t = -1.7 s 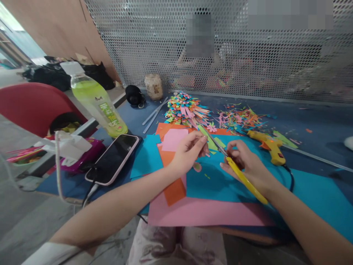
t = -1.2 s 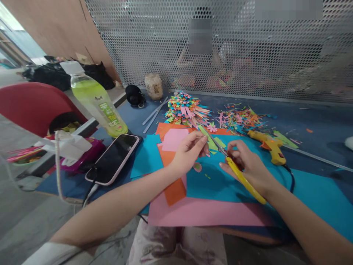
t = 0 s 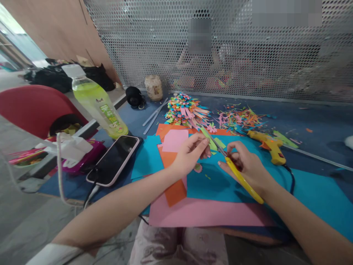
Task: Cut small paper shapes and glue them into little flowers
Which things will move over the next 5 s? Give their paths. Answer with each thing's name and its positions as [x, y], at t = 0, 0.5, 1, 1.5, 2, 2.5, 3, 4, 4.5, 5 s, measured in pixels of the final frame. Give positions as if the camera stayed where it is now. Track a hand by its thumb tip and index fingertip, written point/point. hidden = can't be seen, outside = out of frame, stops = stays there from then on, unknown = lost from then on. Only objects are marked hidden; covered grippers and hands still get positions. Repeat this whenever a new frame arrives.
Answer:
yellow-handled scissors: [229, 161] [233, 153] [236, 156] [245, 149] [234, 155] [230, 159] [230, 158] [229, 154] stops
narrow green paper strip: [205, 134] [211, 139] [223, 160] [227, 153] [201, 124] [208, 132] [207, 133] [200, 147] [199, 142] [196, 138]
left hand: [209, 140]/[207, 147] [214, 145]/[211, 151] [225, 164]/[221, 170] [222, 158]/[221, 162] [199, 130]/[200, 135] [205, 137]/[205, 143] [205, 137]/[207, 143] [203, 154]/[206, 142] [204, 143]/[206, 141] [197, 137]/[200, 127]
right hand: [218, 165]/[228, 156] [220, 155]/[234, 146] [221, 161]/[234, 145] [226, 150]/[241, 141] [223, 160]/[234, 145] [220, 163]/[229, 151] [220, 161]/[231, 152] [222, 157]/[233, 149] stops

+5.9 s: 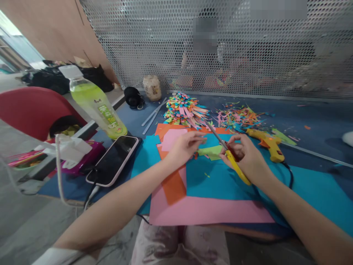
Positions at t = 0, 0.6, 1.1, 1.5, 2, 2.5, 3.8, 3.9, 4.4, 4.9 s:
narrow green paper strip: [197, 140] [199, 143] [204, 146] [206, 141] [216, 152] [218, 151] [200, 128] stops
left hand: [203, 143]/[207, 137] [194, 146]/[201, 138] [199, 147]/[205, 136] [198, 141]/[202, 136] [211, 153]/[215, 146] [216, 159]/[219, 148] [203, 133]/[195, 126] stops
right hand: [218, 157]/[229, 145] [221, 159]/[226, 148] [226, 152]/[231, 144] [224, 153]/[232, 144] [222, 157]/[233, 143] [220, 160]/[229, 146] [219, 161]/[228, 150] [219, 161]/[228, 150] [220, 162]/[229, 150] [220, 164]/[229, 151]

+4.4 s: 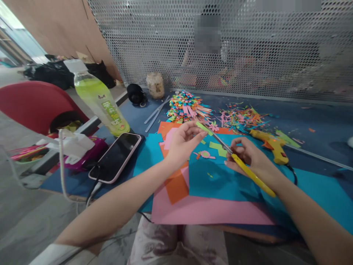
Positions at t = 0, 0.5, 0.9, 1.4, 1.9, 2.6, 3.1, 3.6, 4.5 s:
yellow-handled scissors: [234, 157] [234, 156] [234, 157] [234, 157] [234, 156] [233, 157] [233, 157] [246, 143] [237, 146]
narrow green paper strip: [204, 129] [204, 129] [205, 129] [204, 128] [205, 128] [206, 132] [207, 133] [204, 136] [201, 140]
left hand: [207, 133]/[200, 126] [208, 133]/[201, 127] [208, 133]/[201, 127] [209, 134]/[201, 127] [204, 128]/[201, 130] [208, 131]/[205, 137] [208, 132]/[205, 138] [206, 134]/[204, 140] [195, 141]/[197, 134]
right hand: [224, 163]/[233, 151] [224, 164]/[232, 151] [223, 164]/[233, 151] [223, 163]/[234, 152] [223, 162]/[235, 151] [222, 164]/[233, 152] [224, 162]/[234, 153] [235, 143]/[245, 140] [229, 151]/[242, 142]

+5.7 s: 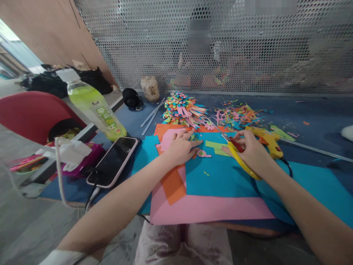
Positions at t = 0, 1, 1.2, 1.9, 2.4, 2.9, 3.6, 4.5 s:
notched green paper sheet: [220, 149] [220, 149] [221, 150] [216, 137] [222, 148] [221, 146] hidden [223, 142]
left hand: [198, 149]/[201, 143] [205, 152]/[214, 147] [206, 151]/[214, 146] [207, 142]/[210, 131] [212, 159]/[211, 125] [217, 162]/[208, 128] [208, 168]/[227, 148] [206, 159]/[217, 160]
right hand: [223, 148]/[235, 140] [224, 146]/[235, 139] [224, 146]/[236, 139] [223, 147]/[236, 133] [223, 149]/[236, 134] [219, 149]/[233, 135] unknown

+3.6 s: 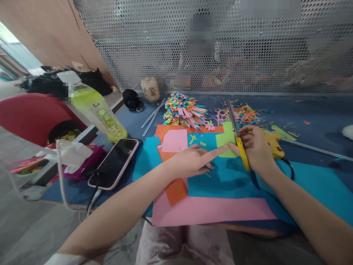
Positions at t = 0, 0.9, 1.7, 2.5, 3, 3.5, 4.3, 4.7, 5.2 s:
yellow-handled scissors: hidden [236, 142] [236, 143] [235, 142] [233, 146] [234, 147] [221, 152] stops
notched green paper sheet: hidden [224, 143] [224, 144] [224, 143] [222, 146] [221, 148] [218, 158] stops
round pink paper flower cutout: [203, 154] [203, 154] [203, 154] [203, 154] [203, 154] [203, 154] [207, 166] hidden hidden
left hand: [210, 169]/[228, 149] [207, 160]/[218, 161] [203, 167]/[216, 166] [212, 162]/[222, 158] [207, 143]/[209, 141] [207, 144]/[210, 141] [218, 153]/[216, 152] [200, 162]/[212, 162] [197, 154]/[209, 155]

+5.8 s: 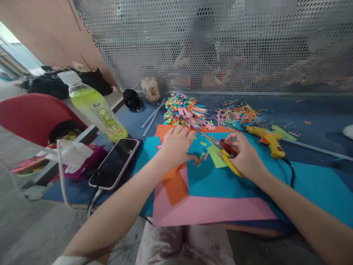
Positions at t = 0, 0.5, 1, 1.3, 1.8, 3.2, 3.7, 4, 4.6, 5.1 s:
yellow-handled scissors: [223, 152] [225, 151] [226, 150] [227, 151] [233, 150] [229, 150] stops
notched green paper sheet: [217, 155] [217, 155] [217, 155] [219, 152] [217, 147] [202, 131] stops
left hand: [196, 157]/[194, 136] [188, 142]/[199, 133] [188, 143]/[202, 139] [205, 147]/[205, 139] [210, 145]/[206, 148] [195, 129]/[197, 121] stops

